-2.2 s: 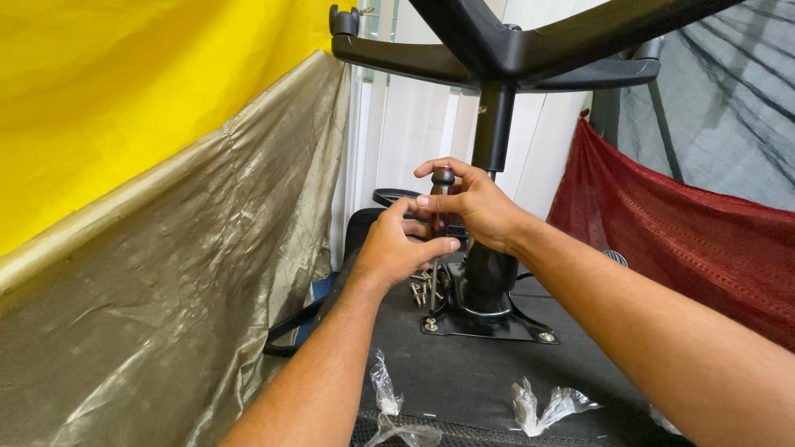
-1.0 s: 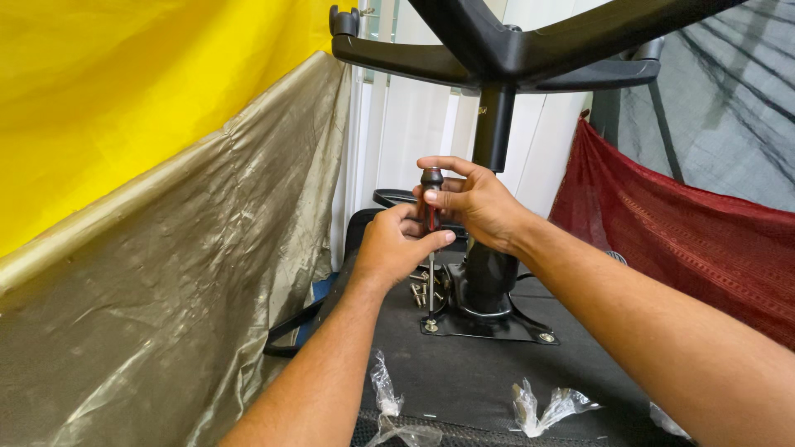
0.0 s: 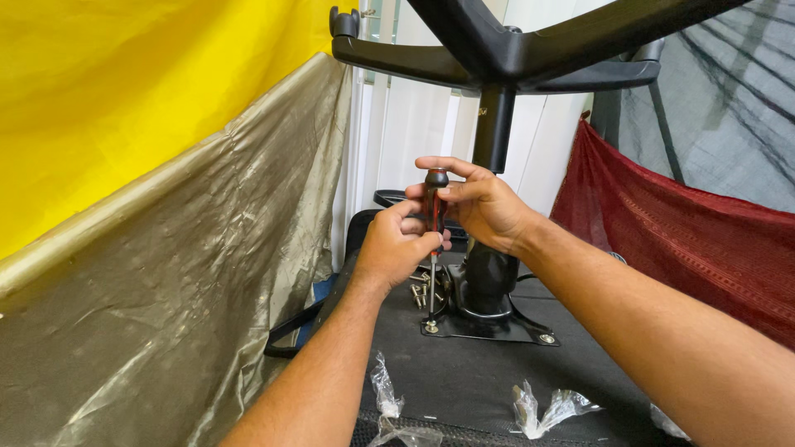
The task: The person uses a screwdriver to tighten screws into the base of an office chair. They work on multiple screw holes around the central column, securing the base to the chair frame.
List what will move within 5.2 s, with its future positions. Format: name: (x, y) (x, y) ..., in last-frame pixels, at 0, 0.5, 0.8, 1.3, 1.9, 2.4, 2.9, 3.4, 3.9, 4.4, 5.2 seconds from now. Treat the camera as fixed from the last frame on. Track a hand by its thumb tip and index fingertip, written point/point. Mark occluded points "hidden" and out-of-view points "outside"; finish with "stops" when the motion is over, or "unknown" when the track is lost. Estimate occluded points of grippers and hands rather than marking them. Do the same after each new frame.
left hand: (436, 237)/(439, 216) (455, 241)/(437, 225) (451, 243)/(436, 228) (442, 231)/(440, 214) (458, 248)/(438, 227) (438, 240)/(447, 228) (447, 243)/(443, 233) (452, 238)/(433, 226) (446, 234)/(455, 228) (456, 240)/(447, 233) (436, 237)/(440, 222)
right hand: (442, 192)/(420, 162) (426, 199)/(424, 178) (432, 185)/(418, 175) (440, 193)/(419, 165) (428, 197)/(422, 174) (438, 198)/(418, 162) (427, 202)/(420, 175) (425, 198)/(417, 178) (439, 201)/(418, 165) (430, 194)/(418, 174) (445, 193)/(423, 168)

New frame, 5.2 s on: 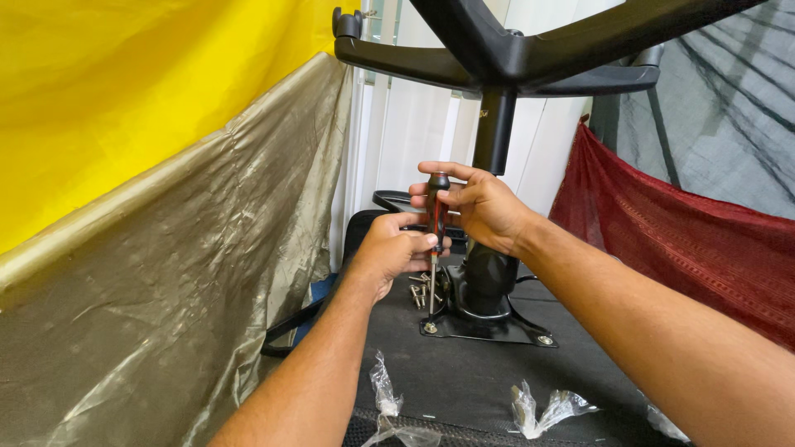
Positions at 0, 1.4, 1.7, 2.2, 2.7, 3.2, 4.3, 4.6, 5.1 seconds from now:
left hand: (433, 237)/(437, 222) (441, 237)/(450, 221) (454, 237)/(447, 229) (449, 241)/(440, 220) (436, 242)/(438, 213) (455, 247)/(436, 228) (454, 250)/(433, 228) (451, 248)/(431, 230) (438, 237)/(439, 223)
right hand: (442, 193)/(420, 169) (459, 193)/(421, 164) (432, 196)/(422, 171) (430, 189)/(416, 175) (434, 198)/(416, 169) (424, 201)/(417, 180) (426, 204)/(424, 179) (428, 201)/(424, 181) (437, 195)/(418, 168)

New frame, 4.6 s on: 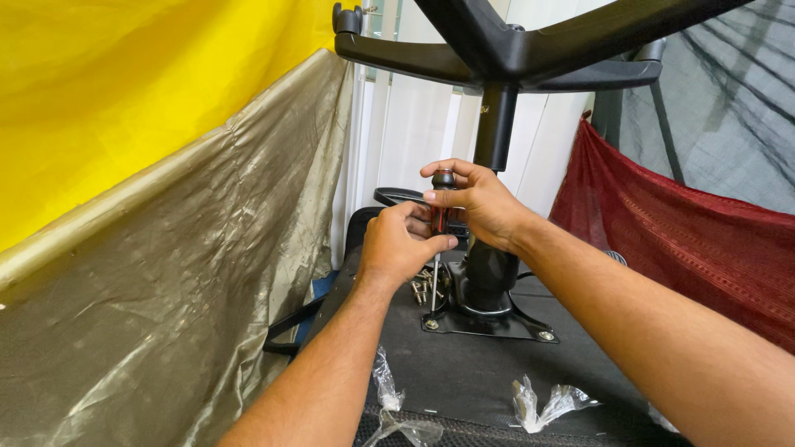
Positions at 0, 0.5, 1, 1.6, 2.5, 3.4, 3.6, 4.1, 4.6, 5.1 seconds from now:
left hand: (453, 245)/(432, 226) (440, 234)/(440, 220) (456, 244)/(436, 226) (432, 233)/(439, 222) (434, 235)/(430, 214) (448, 241)/(436, 221) (441, 238)/(442, 216) (440, 242)/(441, 216) (451, 245)/(433, 228) (440, 241)/(432, 208)

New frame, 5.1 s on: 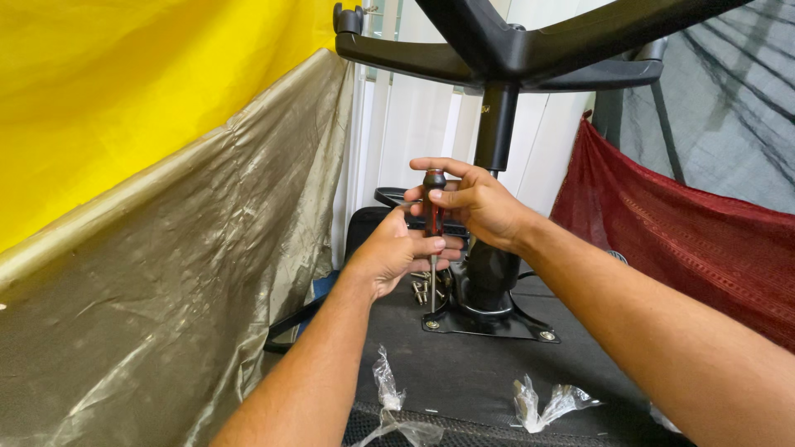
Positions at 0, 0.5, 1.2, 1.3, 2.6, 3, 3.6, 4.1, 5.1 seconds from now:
left hand: (440, 240)/(432, 208) (450, 240)/(429, 209) (447, 238)/(447, 244) (444, 238)/(447, 240) (435, 241)/(442, 238) (446, 246)/(431, 237) (446, 254)/(436, 254) (435, 256)/(437, 259) (441, 266)/(439, 269)
right hand: (433, 194)/(413, 166) (419, 203)/(414, 173) (439, 193)/(418, 168) (438, 195)/(417, 166) (418, 196)/(410, 173) (414, 200)/(412, 176) (426, 200)/(425, 182) (423, 211)/(410, 180) (424, 213)/(413, 181)

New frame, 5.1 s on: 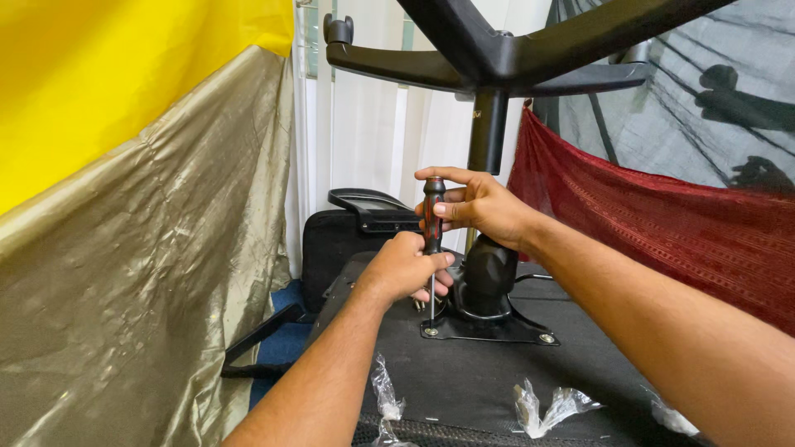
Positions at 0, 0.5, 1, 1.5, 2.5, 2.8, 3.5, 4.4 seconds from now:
left hand: (450, 259)/(446, 262) (452, 255)/(452, 263) (453, 247)/(447, 257) (451, 247)/(451, 252) (462, 237)/(456, 240) (472, 235)/(461, 240) (469, 234)/(453, 237) (467, 247)/(447, 237)
right hand: (434, 209)/(417, 177) (440, 211)/(426, 181) (442, 211)/(419, 178) (442, 215)/(424, 179) (446, 203)/(425, 174) stops

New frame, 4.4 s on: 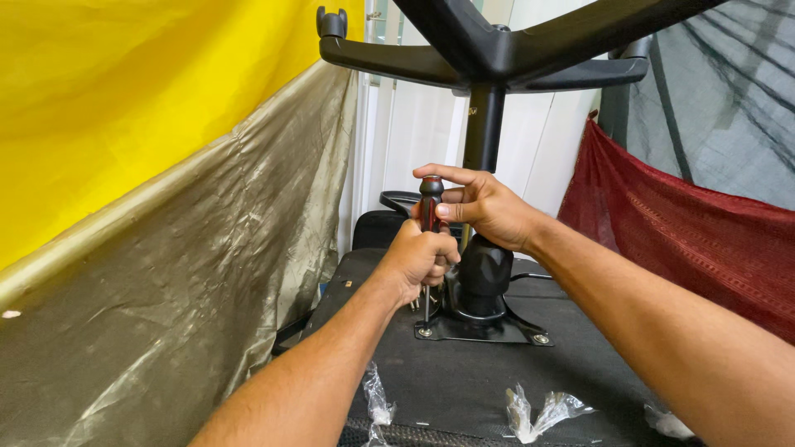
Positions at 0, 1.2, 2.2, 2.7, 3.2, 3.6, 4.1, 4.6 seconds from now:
red and black screwdriver: (430, 233) (434, 228) (571, 209) (557, 244) (549, 245) (540, 246) (548, 250) (556, 254)
left hand: (456, 254)/(436, 241) (457, 226)/(449, 227) (454, 219)/(454, 236) (460, 227)/(462, 254) (507, 295)/(486, 250) (502, 297)/(487, 264) (495, 292)/(481, 257) (466, 301)/(475, 265)
right hand: (436, 210)/(415, 175) (438, 207)/(420, 177) (614, 133)/(573, 142) (589, 168)/(556, 200) (568, 168)/(545, 198) (550, 170)/(530, 202) (561, 171)/(567, 196) (565, 176)/(555, 188)

